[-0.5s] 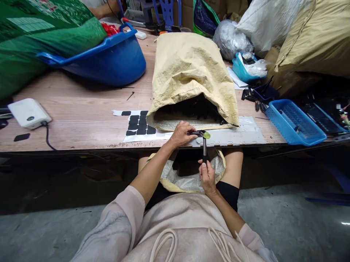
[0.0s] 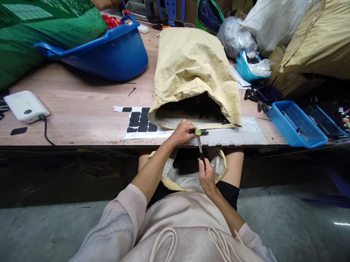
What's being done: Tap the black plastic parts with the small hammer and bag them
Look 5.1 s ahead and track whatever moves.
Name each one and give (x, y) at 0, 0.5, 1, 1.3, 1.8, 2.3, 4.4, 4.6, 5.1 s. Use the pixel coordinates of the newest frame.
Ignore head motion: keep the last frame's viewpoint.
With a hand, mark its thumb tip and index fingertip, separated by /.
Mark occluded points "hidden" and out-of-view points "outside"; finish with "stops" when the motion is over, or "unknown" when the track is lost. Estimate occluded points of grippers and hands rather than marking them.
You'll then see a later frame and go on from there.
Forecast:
small hammer with yellow tip: (201, 151) (210, 149) (214, 152) (215, 151) (214, 151) (215, 150) (211, 148) (213, 150) (213, 150)
black plastic part: hidden hidden hidden hidden hidden (191, 111) (197, 130) (195, 132) (194, 133)
left hand: (196, 134)/(198, 134) (197, 135)/(198, 132) (196, 136)/(196, 133) (195, 136)/(196, 133) (195, 163)/(195, 160) (194, 111)/(190, 111) (195, 134)/(196, 130) stops
right hand: (200, 161)/(198, 160) (207, 160)/(202, 160) (213, 158)/(204, 158) (212, 158)/(204, 158) (212, 158)/(204, 158) (212, 158)/(204, 159) (208, 157)/(203, 158) (212, 156)/(204, 158) (212, 156)/(203, 157)

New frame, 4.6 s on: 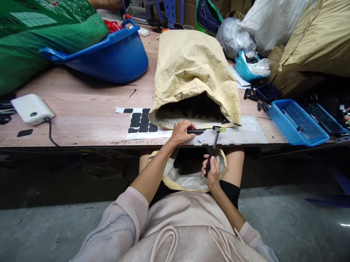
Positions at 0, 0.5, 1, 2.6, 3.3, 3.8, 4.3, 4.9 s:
small hammer with yellow tip: (213, 149) (213, 149) (213, 149) (212, 149) (211, 148) (202, 148) (210, 147) (214, 150)
left hand: (193, 135)/(195, 130) (195, 136)/(196, 131) (196, 128)/(196, 128) (186, 112)/(180, 115) (197, 134)/(196, 131) stops
right hand: (212, 156)/(205, 157) (212, 156)/(204, 157) (212, 156)/(203, 157) (211, 156)/(202, 157) (209, 158)/(203, 159) (203, 160)/(201, 157) (209, 158)/(204, 157) (212, 158)/(205, 156)

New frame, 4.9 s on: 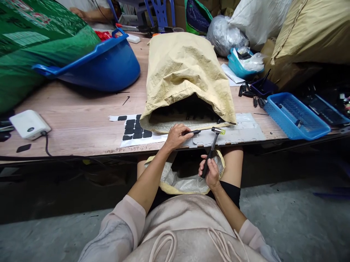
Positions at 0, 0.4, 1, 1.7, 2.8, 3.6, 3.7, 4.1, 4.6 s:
small hammer with yellow tip: (212, 151) (211, 151) (212, 150) (210, 150) hidden hidden (204, 148) (211, 151) (212, 150)
black plastic part: (192, 133) (193, 150) hidden hidden hidden hidden hidden hidden hidden
black plastic part: hidden hidden hidden (180, 115) (190, 132) (190, 132) (192, 132) (193, 132) (191, 141)
left hand: (193, 134)/(191, 134) (194, 151)/(193, 149) (192, 145)/(191, 141) (184, 118)/(182, 115) (191, 134)/(192, 131) (191, 135)/(193, 131) (191, 135)/(193, 131) (191, 136)/(192, 132) (191, 143)/(191, 140)

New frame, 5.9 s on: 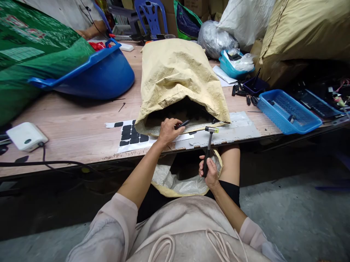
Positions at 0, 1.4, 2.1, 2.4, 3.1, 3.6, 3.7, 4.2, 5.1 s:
small hammer with yellow tip: (208, 150) (197, 149) (208, 150) (207, 150) (206, 149) (207, 149) (206, 150) (206, 149) (203, 149)
black plastic part: (183, 124) (187, 133) (189, 134) (189, 134) hidden hidden hidden hidden hidden
black plastic part: hidden hidden hidden hidden hidden hidden hidden (188, 121) (189, 132)
left hand: (184, 127)/(183, 125) (189, 136)/(189, 133) (189, 137)/(189, 133) (190, 137)/(188, 133) (190, 171)/(189, 169) (196, 117)/(192, 118) (197, 109)/(189, 111) (190, 125)/(188, 124) (188, 136)/(188, 132)
right hand: (207, 158)/(201, 158) (199, 161)/(194, 159) (207, 157)/(201, 157) (207, 158)/(200, 157) (206, 158)/(199, 159) (206, 157)/(199, 159) (206, 157)/(199, 159) (206, 158)/(199, 158) (201, 162)/(197, 160)

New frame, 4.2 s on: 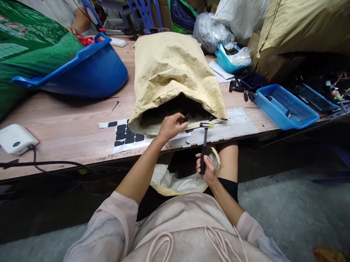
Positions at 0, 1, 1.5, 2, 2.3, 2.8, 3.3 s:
black plastic part: (185, 119) (186, 130) (184, 131) (186, 130) (187, 131) (186, 131) (189, 160)
left hand: (187, 123)/(185, 121) (186, 133)/(186, 130) (184, 132)/(187, 129) (185, 133)/(187, 129) (186, 134)/(186, 128) (186, 134)/(186, 130) (190, 160)/(190, 156)

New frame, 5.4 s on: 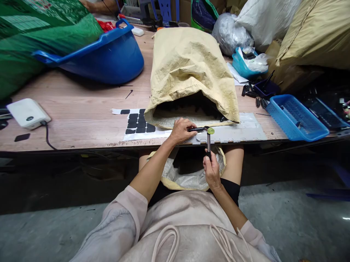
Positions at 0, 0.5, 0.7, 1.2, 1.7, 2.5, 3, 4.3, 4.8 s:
small hammer with yellow tip: hidden (203, 146) (205, 147) (211, 150) (212, 150) (211, 150) (211, 150) hidden hidden
black plastic part: (196, 130) (194, 129) (196, 129) (196, 130) (196, 128) (193, 155) hidden hidden hidden
left hand: (196, 132)/(196, 129) (196, 131)/(197, 129) (196, 132)/(197, 129) (196, 133)/(196, 129) (196, 128)/(195, 128) (192, 158)/(190, 161) (204, 137)/(202, 138) (196, 132)/(197, 129) (196, 130)/(198, 128)

